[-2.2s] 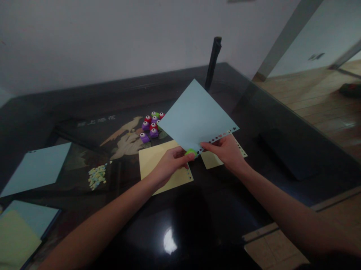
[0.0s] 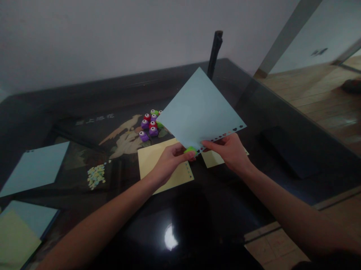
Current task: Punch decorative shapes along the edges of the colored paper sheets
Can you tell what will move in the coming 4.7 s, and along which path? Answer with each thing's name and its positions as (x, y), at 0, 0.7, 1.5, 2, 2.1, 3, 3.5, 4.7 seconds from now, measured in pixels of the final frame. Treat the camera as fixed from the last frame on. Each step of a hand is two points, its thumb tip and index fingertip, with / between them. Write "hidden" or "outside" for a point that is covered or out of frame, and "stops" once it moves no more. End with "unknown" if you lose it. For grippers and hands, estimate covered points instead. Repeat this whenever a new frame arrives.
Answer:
light blue punched paper sheet: (200, 113) (200, 112) (208, 107) (210, 105) (210, 105) (206, 114) (206, 113) (213, 104)
green craft punch: (190, 151) (191, 150) (189, 153) (189, 155) (189, 155) (190, 154) (190, 154) (201, 169)
left hand: (196, 153)/(197, 149) (196, 152)/(196, 149) (193, 160)/(193, 145) (189, 160)/(196, 147) (189, 160)/(196, 148) (188, 159)/(197, 146) (188, 159)/(197, 146) (203, 178)/(204, 165)
right hand: (201, 143)/(202, 142) (201, 143)/(203, 143) (207, 135)/(209, 139) (209, 134)/(210, 140) (209, 134)/(210, 140) (207, 134)/(207, 133) (205, 134)/(206, 133) (213, 130)/(215, 129)

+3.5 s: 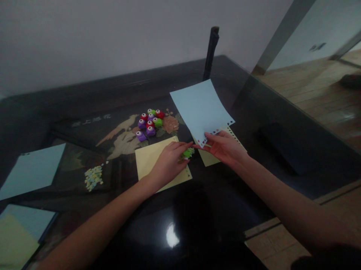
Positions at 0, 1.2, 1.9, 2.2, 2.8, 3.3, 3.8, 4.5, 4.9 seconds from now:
light blue punched paper sheet: (202, 111) (211, 102) (222, 94) (234, 88) (242, 83) (232, 87) (209, 122) (221, 137) (219, 141)
green craft punch: (188, 153) (199, 168) (188, 152) (182, 140) (181, 117) (185, 114) hidden hidden (185, 116)
left hand: (186, 159)/(194, 145) (201, 177)/(202, 164) (193, 159)/(191, 149) (185, 143)/(187, 136) (185, 116)/(183, 117) (188, 110)/(185, 111) (187, 110)/(187, 96) (194, 127)/(194, 125) (194, 131)/(195, 127)
right hand: (202, 132)/(203, 132) (210, 128)/(212, 127) (217, 122)/(218, 122) (224, 117)/(226, 118) (229, 114)/(230, 114) (229, 114)/(228, 114) (225, 131)/(219, 127) (233, 134)/(234, 130) (232, 137)/(231, 131)

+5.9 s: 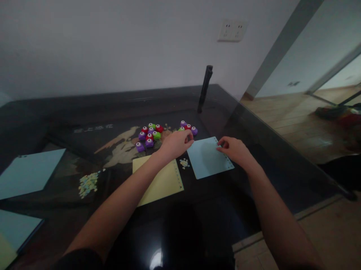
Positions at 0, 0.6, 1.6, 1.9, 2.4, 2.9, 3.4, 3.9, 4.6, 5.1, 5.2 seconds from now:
yellow punched paper sheet: (158, 178) (158, 178) (155, 178) (155, 178) (155, 167) (153, 155) (118, 142) (99, 143) (100, 143) (141, 156) (139, 155)
purple craft punch: (140, 147) (140, 147) (140, 147) (140, 147) (140, 147) (140, 147) (140, 147) (140, 147) (165, 153) (187, 158) (185, 157)
left hand: (192, 142)/(192, 141) (139, 165)/(141, 158) (141, 165)/(142, 158) (139, 165)/(139, 163) (136, 161)/(138, 158) (156, 178)/(156, 186) (138, 162)/(142, 168) (128, 156)/(129, 157) (127, 157)/(134, 158) (157, 176)/(163, 180) (157, 176)/(163, 180)
right hand: (218, 148)/(219, 147) (179, 159)/(176, 154) (169, 151)/(167, 153) (168, 152)/(166, 152) (169, 154)/(173, 154) (169, 147)/(172, 147) (173, 139)/(170, 145) (161, 152)/(160, 154) (137, 148)/(143, 144) (182, 165)/(182, 154) (182, 163)/(181, 153)

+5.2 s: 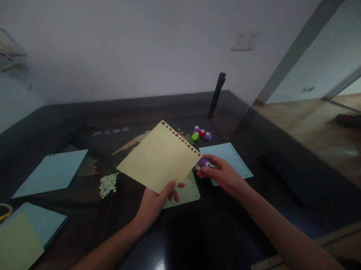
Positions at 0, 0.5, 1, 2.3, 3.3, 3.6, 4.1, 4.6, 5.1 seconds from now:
left hand: (177, 180)/(181, 185) (177, 182)/(181, 185) (179, 185)/(182, 188) (178, 185)/(182, 191) stops
right hand: (201, 169)/(198, 158) (200, 170)/(197, 160) (202, 169)/(199, 161) (201, 168)/(198, 162) (201, 168)/(199, 163) stops

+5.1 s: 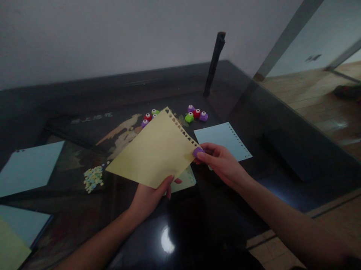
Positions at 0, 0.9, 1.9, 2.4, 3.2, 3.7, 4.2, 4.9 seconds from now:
yellow punched paper sheet: (155, 149) (154, 150) (147, 145) (148, 145) (149, 145) (156, 150) stops
purple craft punch: (198, 152) (198, 153) (201, 154) (202, 154) (204, 151) (204, 144) (211, 122) (199, 117)
left hand: (173, 176)/(177, 181) (173, 176)/(177, 181) (168, 169)/(174, 177) (169, 169)/(175, 177) (169, 169)/(174, 178) (170, 173)/(176, 178) stops
right hand: (195, 154)/(194, 151) (195, 154)/(196, 151) (197, 162)/(191, 147) (206, 161)/(191, 145) (209, 158)/(195, 147) (203, 147)/(200, 138) (204, 126)/(204, 118) (194, 120)/(193, 116)

